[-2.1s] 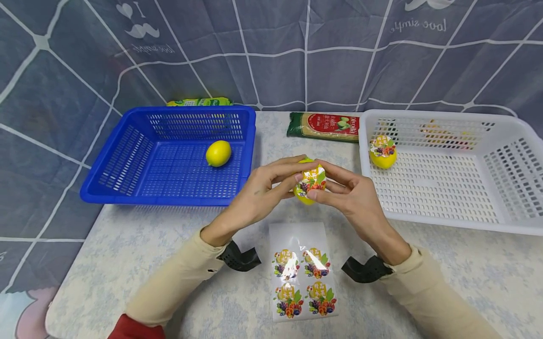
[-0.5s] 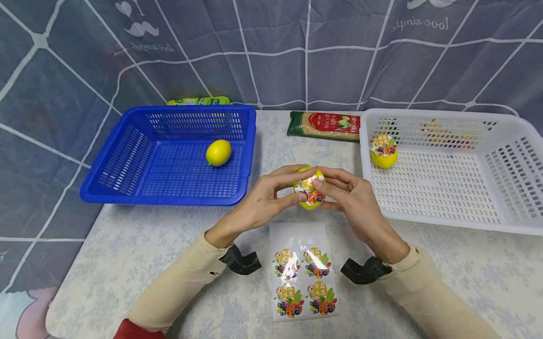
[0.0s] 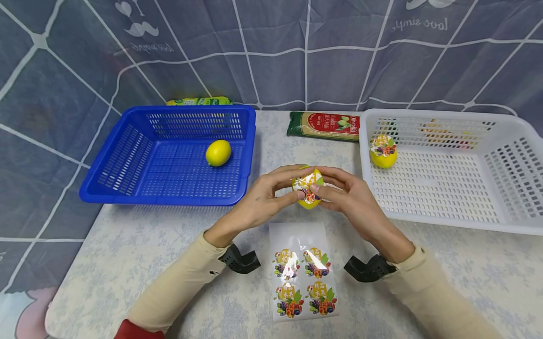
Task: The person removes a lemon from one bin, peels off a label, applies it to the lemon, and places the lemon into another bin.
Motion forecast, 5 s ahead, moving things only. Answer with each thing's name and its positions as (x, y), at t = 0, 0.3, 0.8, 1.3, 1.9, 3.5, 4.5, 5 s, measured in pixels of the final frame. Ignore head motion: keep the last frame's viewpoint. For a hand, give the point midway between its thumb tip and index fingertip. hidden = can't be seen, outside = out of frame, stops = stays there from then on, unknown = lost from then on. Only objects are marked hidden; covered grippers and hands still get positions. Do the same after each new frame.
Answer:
yellow lemon: (308, 187) (309, 187) (328, 173) (369, 150) (408, 134) hidden (412, 153) (412, 153)
left hand: (307, 181) (307, 177) (285, 176) (257, 180) (245, 181) (209, 140) stops
right hand: (311, 177) (311, 177) (330, 163) (372, 141) (408, 129) unknown

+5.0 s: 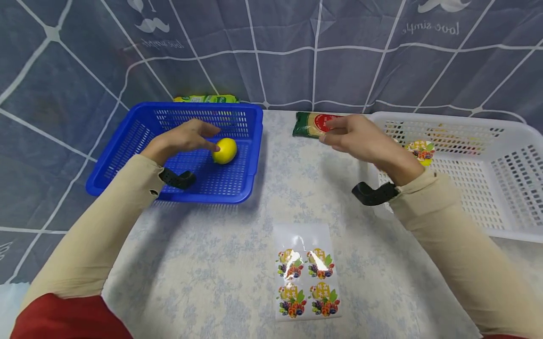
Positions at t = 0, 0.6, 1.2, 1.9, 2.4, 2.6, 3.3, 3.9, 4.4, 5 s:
yellow lemon: (224, 151) (224, 151) (226, 150) (226, 147) (225, 143) (225, 141) (240, 135) (253, 144) (268, 156) (273, 172)
left hand: (218, 139) (221, 147) (224, 146) (224, 144) (222, 139) (223, 137) (236, 134) (250, 141) (263, 155) (270, 173)
right hand: (319, 133) (257, 160) (252, 163) (252, 165) (252, 165) (252, 164) (256, 162) (274, 162) (283, 151) (277, 163)

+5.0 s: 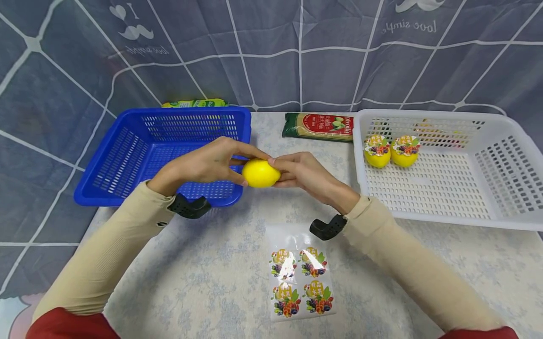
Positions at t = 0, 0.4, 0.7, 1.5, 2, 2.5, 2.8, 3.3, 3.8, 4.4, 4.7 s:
yellow lemon: (260, 173) (265, 176) (272, 164) (286, 179) (293, 187) (295, 190) (294, 193) (293, 192) (296, 189) stops
left hand: (258, 174) (260, 170) (261, 159) (279, 174) (284, 183) (286, 187) stops
right hand: (265, 164) (269, 173) (277, 165) (292, 179) (298, 188) (300, 191) (299, 193) (300, 191) (304, 194) (308, 199) (319, 215)

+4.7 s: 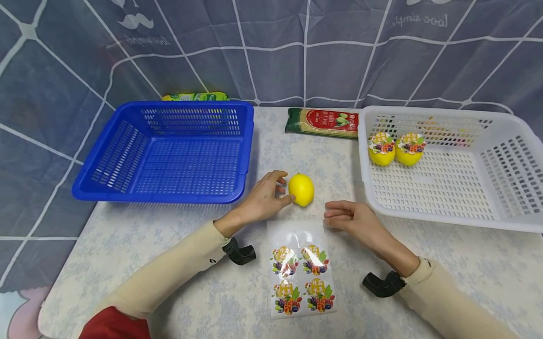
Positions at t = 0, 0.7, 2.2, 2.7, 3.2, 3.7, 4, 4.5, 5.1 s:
white sheet of fruit stickers: (300, 267) (300, 267) (306, 222) (313, 214) (315, 213) (316, 214) (316, 210) (314, 218) (306, 254)
colorful fruit sticker: (285, 261) (285, 261) (288, 219) (294, 206) (296, 204) (299, 203) (298, 203) (296, 206) (301, 190)
left hand: (288, 185) (286, 185) (294, 208) (296, 201) (295, 198) (295, 198) (293, 200) (287, 203) (293, 181)
right hand: (322, 213) (321, 242) (333, 207) (338, 199) (340, 196) (340, 195) (342, 194) (344, 195) (328, 232)

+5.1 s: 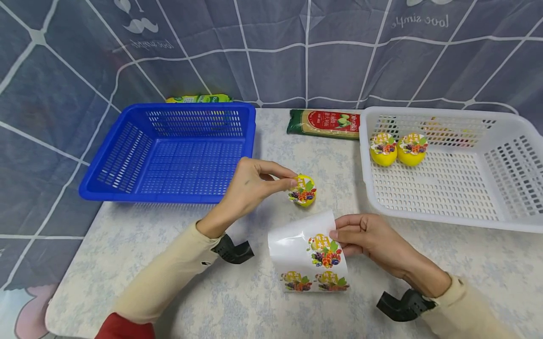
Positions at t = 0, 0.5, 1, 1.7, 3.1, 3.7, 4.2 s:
white sheet of fruit stickers: (307, 254) (312, 264) stops
left hand: (294, 181) (306, 180) (302, 177) (296, 175) (299, 177) (299, 179) (300, 182)
right hand: (329, 232) (329, 240) (333, 222) (307, 184) stops

